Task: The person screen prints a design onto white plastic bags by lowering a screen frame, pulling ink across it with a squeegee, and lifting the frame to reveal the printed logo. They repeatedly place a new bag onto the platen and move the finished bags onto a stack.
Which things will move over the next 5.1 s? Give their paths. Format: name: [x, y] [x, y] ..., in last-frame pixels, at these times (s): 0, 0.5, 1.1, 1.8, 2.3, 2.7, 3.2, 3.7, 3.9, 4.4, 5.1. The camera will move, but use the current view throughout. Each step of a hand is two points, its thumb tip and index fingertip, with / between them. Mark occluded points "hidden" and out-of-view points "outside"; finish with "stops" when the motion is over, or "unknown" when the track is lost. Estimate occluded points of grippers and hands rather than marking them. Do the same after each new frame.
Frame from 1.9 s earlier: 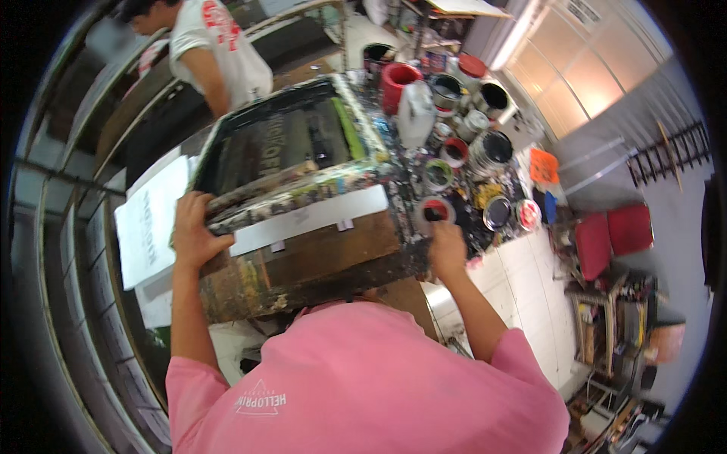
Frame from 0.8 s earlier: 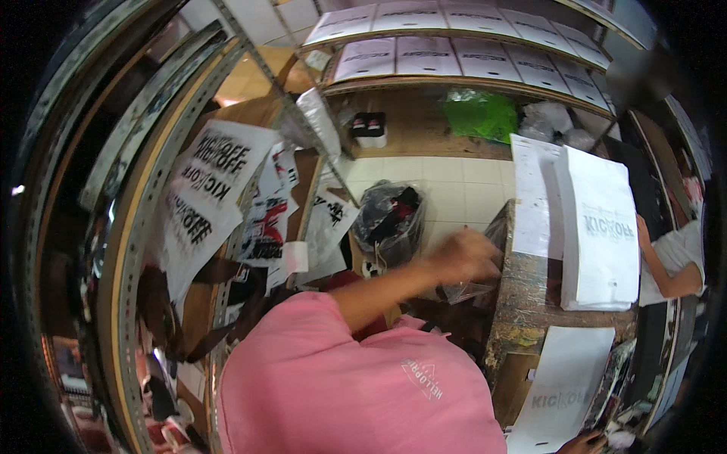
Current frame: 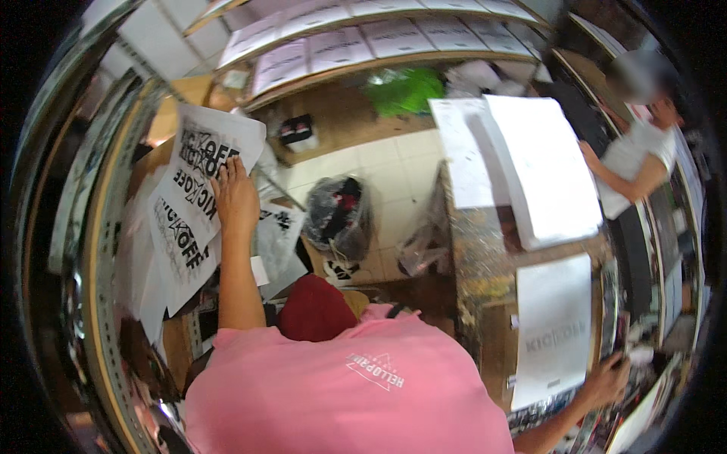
screen printing frame: [613, 323] [623, 326] [628, 332] [614, 352] [617, 352] [617, 348] [587, 346] [559, 337] [557, 336] [563, 340] [563, 341]
wooden squeegee: hidden [630, 333] [634, 337] [622, 340] [621, 341] [622, 335] [552, 351] [592, 324] [590, 319] [516, 354] [528, 349]
test sheet with overlapping KICKOFF prints: [184, 233] [343, 221] [468, 218] [541, 350] [540, 341] [543, 343] hidden hidden hidden hidden hidden
smudged KICKOFF test sheet: [216, 153] [264, 161] [462, 169] hidden hidden hidden hidden hidden hidden hidden hidden
left hand: [246, 178]/[237, 153] [299, 179]/[296, 157] [469, 234]/[488, 218] [497, 364]/[510, 373] [500, 359]/[511, 371] [504, 369]/[519, 375] [550, 269]/[548, 294] [511, 277]/[499, 296] [510, 276]/[493, 291] [512, 277]/[502, 299] [512, 278]/[498, 301]
right hand: [617, 358]/[627, 363] [626, 353]/[637, 357] [630, 352]/[638, 358] [622, 354]/[627, 362] [622, 353]/[625, 362] [622, 352]/[627, 360] [553, 363]/[571, 355] [593, 322]/[600, 316] [591, 313]/[596, 311] [518, 344]/[528, 345] [526, 342]/[537, 341]

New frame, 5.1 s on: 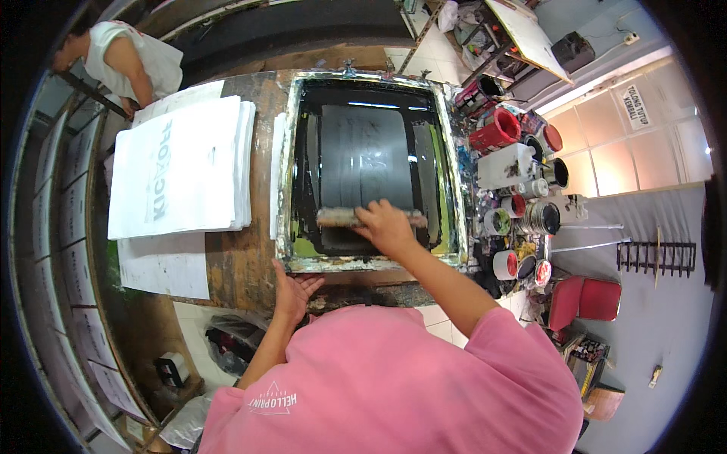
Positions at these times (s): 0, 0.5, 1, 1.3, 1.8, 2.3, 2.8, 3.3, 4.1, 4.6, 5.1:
screen printing frame: [371, 168] [366, 173] [367, 170] [366, 170] [364, 174] [364, 172] [358, 187] [362, 192] [340, 188] [344, 165] [330, 191]
wooden squeegee: [370, 218] [368, 113] [370, 252] [367, 234] [361, 126] [369, 145] [378, 243] [371, 217] [369, 195] [368, 190] [364, 208]
test sheet with overlapping KICKOFF prints: hidden hidden hidden hidden hidden hidden hidden [358, 254] [357, 261] [247, 397] [262, 437]
left hand: [271, 259]/[304, 258] [268, 265]/[303, 265] [275, 258]/[300, 266] [277, 258]/[302, 267] [273, 267]/[304, 268] [270, 265]/[303, 265] [264, 258]/[307, 245] [300, 260]/[294, 259] [309, 235]/[306, 236] [238, 437]/[239, 434] outside
right hand: [358, 230]/[360, 213] [350, 119]/[360, 112] [360, 264]/[359, 244] [355, 246]/[354, 227] [349, 131]/[354, 122] [369, 154]/[374, 145] [376, 261]/[374, 231] [391, 247]/[376, 210] [396, 225]/[376, 182] [399, 211]/[380, 171] [377, 232]/[376, 202]

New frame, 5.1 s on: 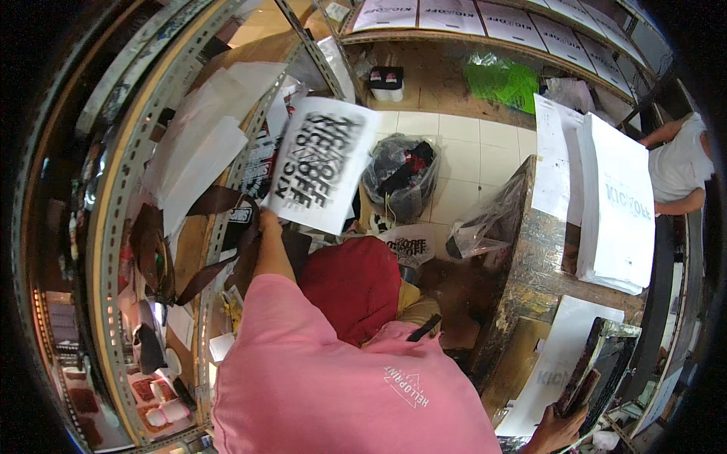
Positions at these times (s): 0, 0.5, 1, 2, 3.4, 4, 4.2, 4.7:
screen printing frame: [602, 375] [599, 369] [593, 370] [578, 398] [603, 354] [586, 381] [586, 381] [583, 397]
wooden squeegee: [582, 395] [576, 399] [559, 413] hidden hidden [549, 400] [551, 393] [547, 389]
test sheet with overlapping KICKOFF prints: [321, 165] [281, 173] [303, 165] [303, 165] [303, 165] [303, 165] [303, 165] hidden
smudged KICKOFF test sheet: [407, 245] [407, 245] [407, 245] [407, 245] [307, 152] [280, 165] [324, 177] hidden
left hand: [263, 202]/[267, 205] [260, 208]/[251, 216] [422, 262]/[417, 257] [428, 270]/[424, 261] [274, 198]/[259, 192] [315, 164]/[298, 162] [469, 206]/[466, 192] [581, 323]/[558, 329]
right hand: [560, 400]/[583, 404] [546, 417]/[578, 412] [538, 420]/[566, 409] [533, 425]/[564, 429] [537, 399]/[570, 389] [533, 405]/[555, 401] [525, 402]/[561, 400] [535, 389]/[556, 390]

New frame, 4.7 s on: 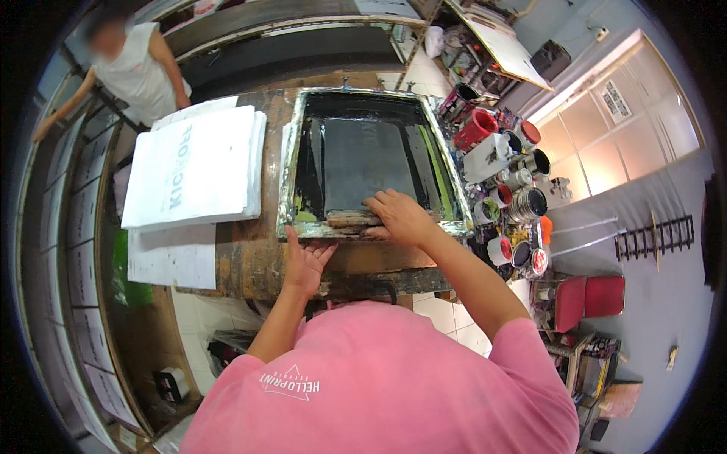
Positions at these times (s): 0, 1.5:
left hand: [285, 227]/[309, 227] [295, 240]/[317, 246]
right hand: [373, 232]/[369, 204] [362, 238]/[366, 224]

